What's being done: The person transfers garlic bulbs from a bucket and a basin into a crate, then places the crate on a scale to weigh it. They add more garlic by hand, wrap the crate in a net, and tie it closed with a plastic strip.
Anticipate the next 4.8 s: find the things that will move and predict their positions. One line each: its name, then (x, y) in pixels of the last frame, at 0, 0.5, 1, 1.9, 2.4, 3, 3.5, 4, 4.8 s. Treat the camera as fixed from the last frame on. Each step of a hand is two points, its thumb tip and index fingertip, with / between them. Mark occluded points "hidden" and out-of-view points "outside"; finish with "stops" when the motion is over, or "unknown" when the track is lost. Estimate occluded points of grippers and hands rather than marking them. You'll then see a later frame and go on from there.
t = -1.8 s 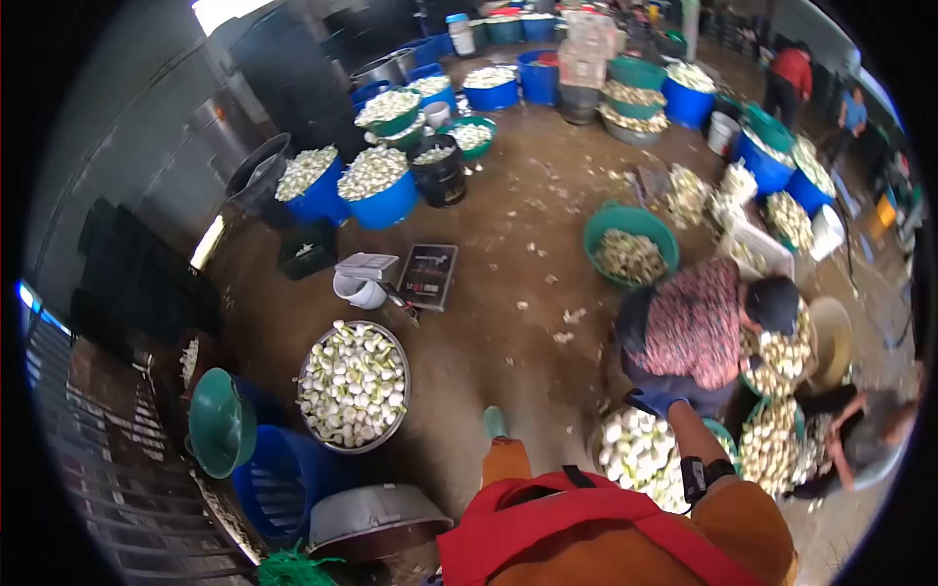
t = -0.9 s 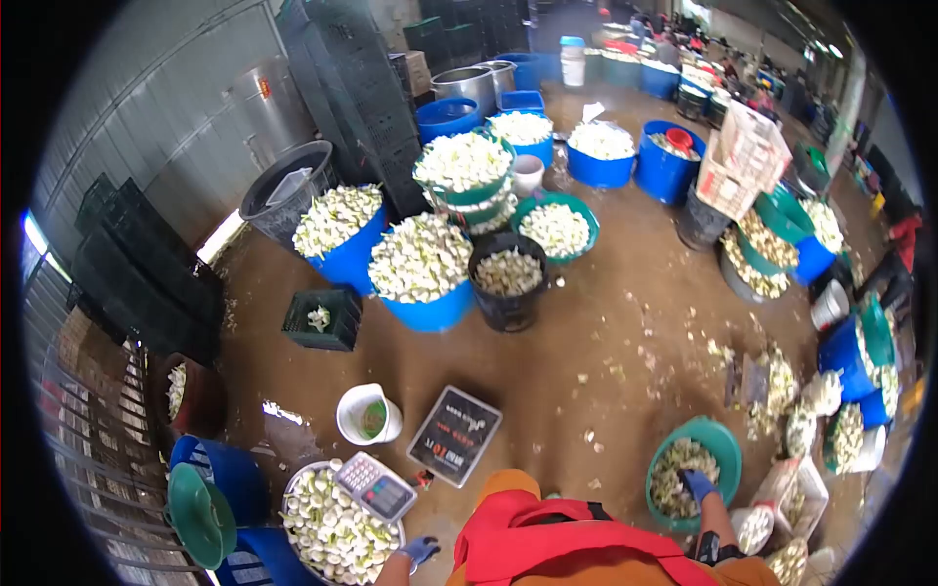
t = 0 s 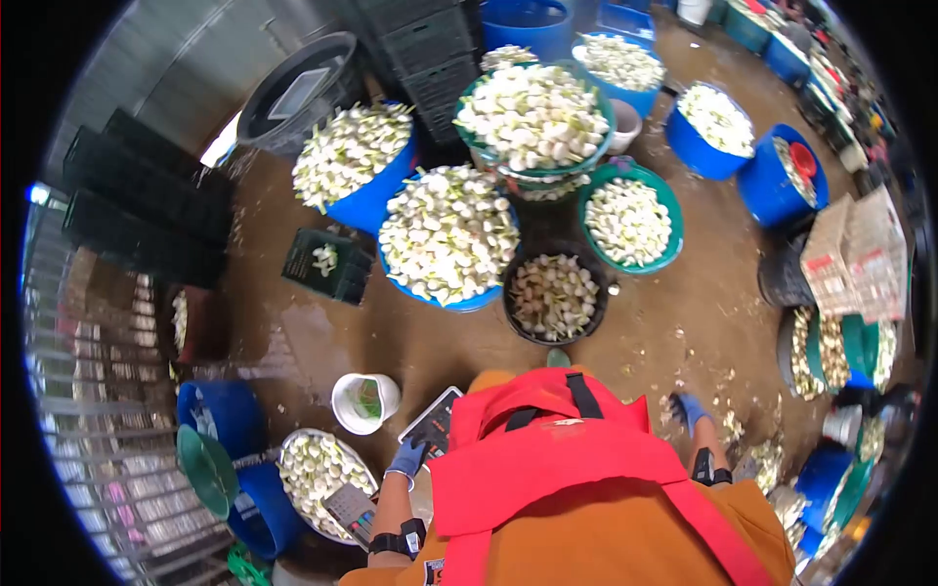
dark green plastic crate: (327, 265) (327, 265) (327, 265) (266, 259) (382, 223) (720, 341) (730, 383) (724, 231) (724, 231)
left hand: (423, 442)/(420, 434) (392, 404)/(392, 404) (329, 298)/(330, 306) (261, 301)/(257, 300) (322, 299)/(317, 283) (632, 297)/(642, 260) (669, 299)/(663, 293) (665, 313)/(655, 309) (531, 316)/(540, 307)
right hand: (670, 395)/(668, 403) (553, 254)/(552, 254) (440, 299)/(448, 308) (520, 342)/(519, 352) (575, 341)/(571, 343) (723, 424)/(715, 412) (760, 395)/(756, 395) (760, 250)/(760, 259) (539, 283)/(548, 270)

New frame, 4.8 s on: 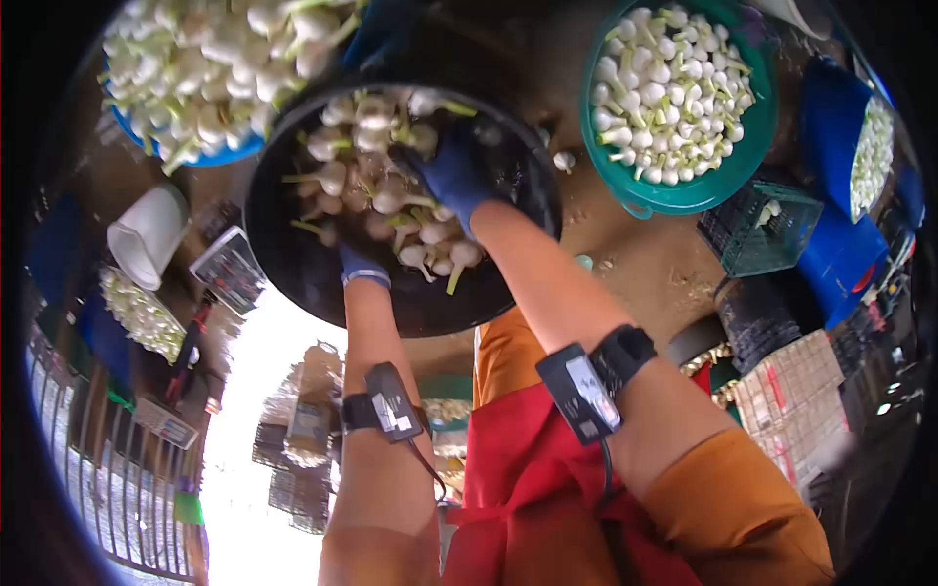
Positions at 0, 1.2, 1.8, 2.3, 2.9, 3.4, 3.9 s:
handful of garlic bulbs: (393, 198) (757, 289) (813, 249) hidden hidden hidden hidden
handful of garlic bulbs: hidden hidden hidden hidden hidden (659, 122) (702, 120)
left hand: (352, 207)/(382, 187) (712, 299)/(675, 226) (826, 233)/(818, 228) (753, 246)/(747, 228) (742, 183)/(733, 157) (641, 97)/(632, 101) (683, 117)/(682, 102)
right hand: (389, 155)/(444, 107) (848, 295)/(832, 256) (819, 256)/(814, 245) (789, 225)/(796, 221) (816, 204)/(816, 182) (680, 93)/(667, 83) (727, 115)/(715, 98)

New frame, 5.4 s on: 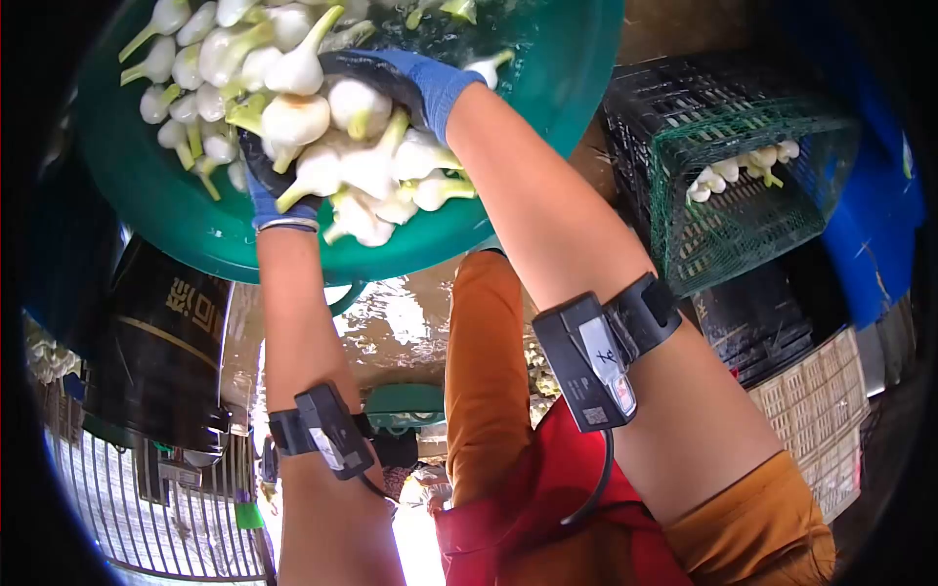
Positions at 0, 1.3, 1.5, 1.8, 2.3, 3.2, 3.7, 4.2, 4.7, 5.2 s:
handful of garlic bulbs: hidden hidden hidden (351, 151) (581, 174) hidden hidden hidden hidden hidden
handful of garlic bulbs: hidden hidden hidden hidden hidden hidden hidden hidden (337, 115) (458, 224)

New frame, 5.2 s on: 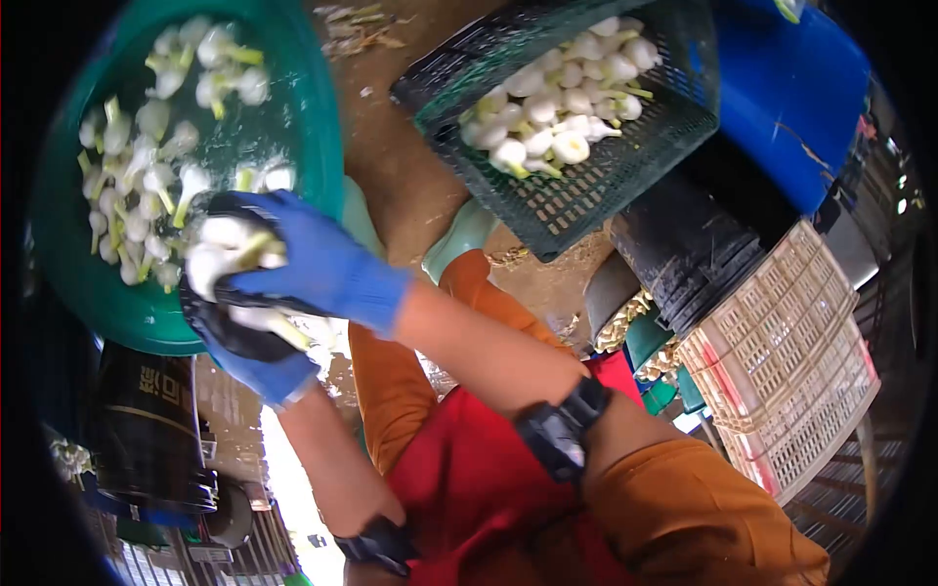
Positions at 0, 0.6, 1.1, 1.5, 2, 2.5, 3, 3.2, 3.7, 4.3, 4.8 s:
dark green plastic crate: (564, 117) (585, 107) (611, 44) (651, 52) stops
red plastic strainer scoop: hidden (845, 114) (845, 114) (845, 114) (836, 107) (838, 125) (804, 91) (806, 88) (827, 149) (804, 123) (846, 185)
scoopful of garlic bulbs: hidden hidden hidden hidden hidden hidden (815, 88) (823, 87) (857, 149) (866, 158) hidden
left hand: (201, 292)/(211, 259) (482, 195)/(465, 170) outside unknown
right hand: (238, 291)/(235, 203) (703, 69)/(725, 61) (689, 114)/(672, 102) (840, 238)/(839, 216) (837, 131)/(827, 124) (833, 150)/(840, 149) (816, 115)/(806, 107) (813, 123)/(810, 112) (841, 187)/(834, 175) (850, 219)/(862, 189) (872, 229)/(872, 232)

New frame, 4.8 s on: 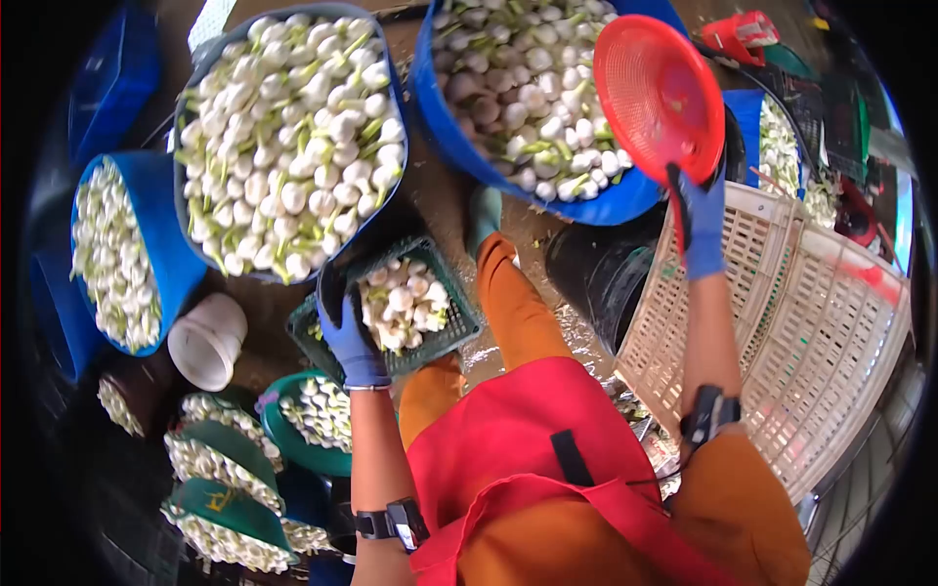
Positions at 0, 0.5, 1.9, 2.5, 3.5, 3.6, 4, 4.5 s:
red plastic strainer scoop: (660, 100) (633, 46) stops
small bunch of garlic bulbs: hidden hidden hidden (531, 93) (444, 340) (436, 347) (405, 328) hidden
small bunch of garlic bulbs: hidden hidden hidden (572, 21) (494, 110) (505, 109) hidden hidden
left hand: (352, 292)/(329, 272) (486, 93)/(470, 75) (519, 26)/(496, 9) (541, 87)/(526, 93) (443, 326)/(438, 326) (432, 334)/(431, 336) (387, 337)/(381, 338) (403, 43)/(384, 43)
right hand: (669, 164)/(704, 136) (584, 92)/(582, 69) (525, 19)/(529, 20) (568, 24)/(567, 7) (490, 116)/(491, 107) (501, 117)/(497, 108) (449, 177)/(425, 161) (481, 71)/(484, 54)

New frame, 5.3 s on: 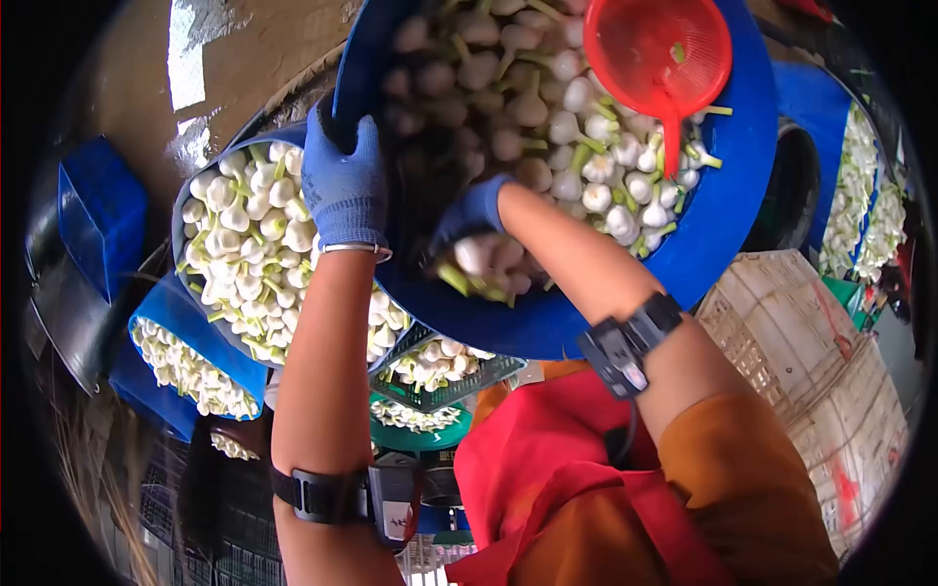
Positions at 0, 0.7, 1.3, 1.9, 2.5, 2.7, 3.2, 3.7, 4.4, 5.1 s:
small bunch of garlic bulbs: (481, 264) (581, 330) (510, 450) hidden hidden hidden hidden hidden hidden hidden
small bunch of garlic bulbs: hidden hidden hidden hidden (496, 295) (496, 128) (503, 179) (575, 333) hidden hidden
right hand: (455, 263)/(428, 254) (577, 315)/(574, 320) (505, 473)/(482, 432) (376, 162)/(383, 119) (462, 269)/(470, 238) (445, 92)/(453, 73) (442, 177)/(453, 166) (586, 352)/(583, 331) (495, 161)/(506, 98) (485, 145)/(474, 140)

